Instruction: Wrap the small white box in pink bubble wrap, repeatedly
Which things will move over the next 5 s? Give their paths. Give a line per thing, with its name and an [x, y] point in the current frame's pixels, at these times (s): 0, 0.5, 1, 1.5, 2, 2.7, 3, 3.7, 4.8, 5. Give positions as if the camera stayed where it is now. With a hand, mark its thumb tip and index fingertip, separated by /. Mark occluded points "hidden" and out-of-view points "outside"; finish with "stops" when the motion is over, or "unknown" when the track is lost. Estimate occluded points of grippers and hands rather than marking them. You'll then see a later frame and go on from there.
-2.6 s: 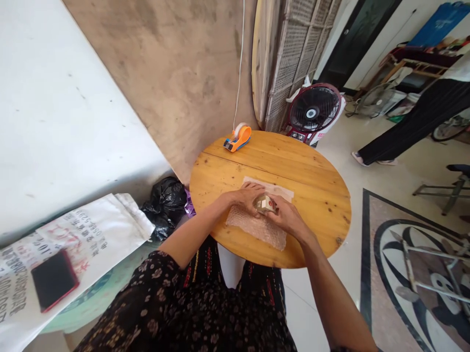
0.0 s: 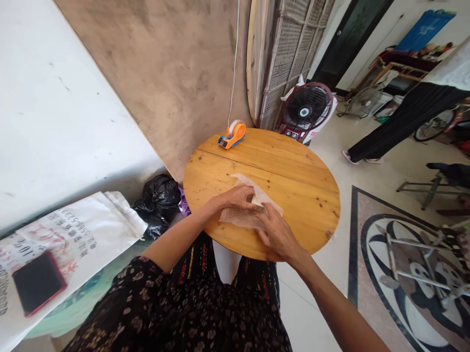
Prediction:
pink bubble wrap sheet: [251, 205] [254, 195] [258, 197] [260, 198] [261, 199] [261, 198] [262, 202] [259, 208] [259, 195] [261, 195]
left hand: [257, 208]/[255, 202] [260, 207]/[268, 198] [257, 207]/[261, 194] [259, 199]/[258, 198] [256, 200]/[256, 199] [259, 198]/[255, 200] [257, 189]/[257, 196] [252, 212]/[262, 192] [259, 204]/[264, 193] [259, 198]/[265, 194]
right hand: [261, 229]/[255, 217] [266, 203]/[262, 206] [267, 199]/[263, 200] [268, 198]/[266, 201] [267, 198]/[267, 201] [269, 199]/[269, 205] [273, 199]/[268, 205] [264, 207]/[259, 195] [268, 197]/[268, 201] [269, 195]/[269, 199]

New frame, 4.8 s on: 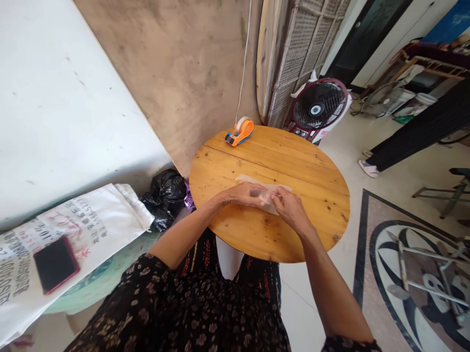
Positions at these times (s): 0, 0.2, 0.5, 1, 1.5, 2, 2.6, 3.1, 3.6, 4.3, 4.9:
pink bubble wrap sheet: [264, 195] [266, 194] [268, 194] [268, 196] [263, 195] [256, 192] [259, 193] [260, 192] [265, 190] [268, 191] [277, 201]
left hand: [264, 203]/[270, 192] [264, 197]/[271, 194] [264, 194]/[266, 195] [263, 192]/[265, 193] [253, 188]/[257, 190] [246, 190]/[239, 193] [251, 191]/[246, 189] [256, 189]/[252, 191] [261, 191]/[261, 193] [264, 197]/[268, 201] [265, 198]/[262, 203]
right hand: [274, 197]/[273, 200] [274, 195]/[274, 199] [276, 194]/[275, 199] [280, 196]/[277, 194] [268, 201]/[266, 198] [267, 201]/[266, 199] [268, 201]/[267, 199] [269, 200]/[269, 200] [269, 201]/[268, 201] [268, 201]/[268, 192] [292, 205]/[290, 203]

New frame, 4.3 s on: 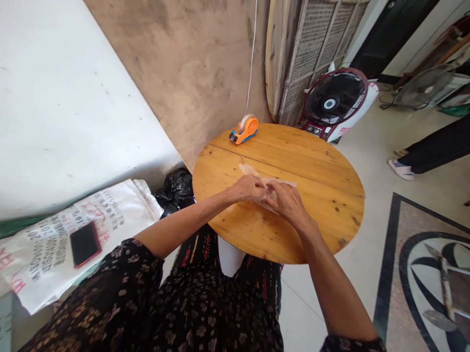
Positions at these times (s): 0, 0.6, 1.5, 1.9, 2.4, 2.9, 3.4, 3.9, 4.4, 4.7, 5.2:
pink bubble wrap sheet: [264, 188] [273, 198] [273, 199] [275, 200] [276, 200] [276, 199] [273, 195] [267, 192] [267, 189] stops
left hand: [259, 193]/[264, 197] [261, 195]/[259, 200] [262, 196]/[263, 196] [260, 197]/[275, 198] [264, 199]/[268, 200] [264, 198]/[272, 199] [261, 195]/[279, 191] [257, 195]/[270, 185] [265, 202]/[267, 187] [262, 198]/[265, 188] [263, 197]/[266, 199]
right hand: [264, 198]/[265, 188] [288, 202]/[286, 200] [283, 197]/[283, 198] [285, 195]/[285, 195] [281, 201]/[289, 206] [281, 196]/[280, 201] [278, 189]/[278, 193] [271, 188]/[272, 185] [270, 196]/[270, 180] [272, 199]/[271, 179] [272, 186]/[268, 178]

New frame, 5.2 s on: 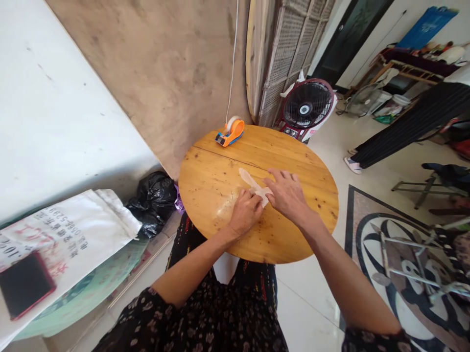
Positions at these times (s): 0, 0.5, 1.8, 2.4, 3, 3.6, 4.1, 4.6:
pink bubble wrap sheet: [261, 192] [267, 192] [273, 190] [272, 193] [272, 193] [269, 194] stops
left hand: [259, 202]/[262, 204] [261, 201]/[260, 204] [263, 202]/[275, 194] [263, 204]/[272, 194] [264, 204]/[271, 193] unknown
right hand: [269, 192]/[264, 183] [284, 182]/[284, 183] [278, 178]/[275, 179] [306, 178]/[304, 174] [297, 196]/[291, 184] [283, 180]/[280, 186] [278, 181]/[273, 177] [276, 181]/[273, 175]

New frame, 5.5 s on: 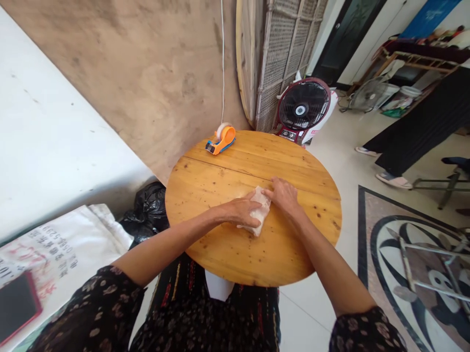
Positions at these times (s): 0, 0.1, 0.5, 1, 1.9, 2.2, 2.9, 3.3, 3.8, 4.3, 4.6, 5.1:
left hand: [258, 225]/[263, 211] [257, 225]/[263, 212] [258, 224]/[261, 213] [258, 224]/[257, 215] [257, 223]/[255, 217] [256, 223]/[255, 217] [256, 222]/[260, 216] [257, 220]/[256, 217] [258, 221]/[257, 218] [257, 220]/[257, 219] [257, 220]/[259, 217] [255, 219]/[255, 215]
right hand: [265, 191]/[271, 184] [265, 191]/[270, 188] [264, 191]/[266, 193] [264, 190]/[264, 192] [265, 187]/[265, 188] [265, 185]/[266, 187] [263, 186]/[265, 186] [261, 187]/[264, 187] [260, 187]/[265, 187] [263, 188]/[266, 190] [261, 195]/[263, 199] [260, 204]/[261, 208]

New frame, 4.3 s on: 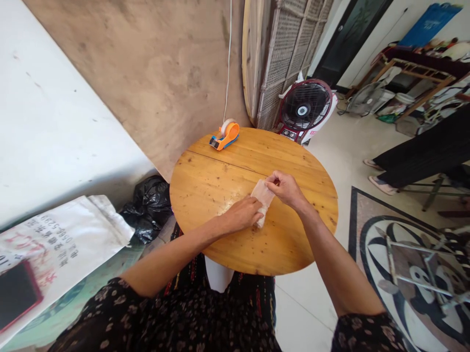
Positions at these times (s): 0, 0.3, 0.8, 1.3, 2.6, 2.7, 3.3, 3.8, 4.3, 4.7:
pink bubble wrap sheet: [262, 200] [261, 203] [259, 207] [255, 216] [255, 212] [257, 212] [258, 218] [257, 217] [256, 217] [254, 221]
left hand: [261, 214]/[260, 213] [261, 213]/[262, 211] [259, 213]/[258, 209] [255, 211]/[252, 208] [253, 220]/[256, 208] [252, 218]/[257, 211] [251, 217]/[258, 213] [248, 217]/[258, 214] [247, 218]/[257, 214] [251, 224]/[254, 218]
right hand: [267, 183]/[270, 186] [266, 190]/[268, 194] [265, 198]/[267, 202] [261, 212]/[262, 219] [253, 225]/[252, 228] [253, 225]/[251, 228] [265, 236]/[263, 222] [261, 230]/[255, 220] [260, 226]/[255, 220] [260, 232]/[259, 215]

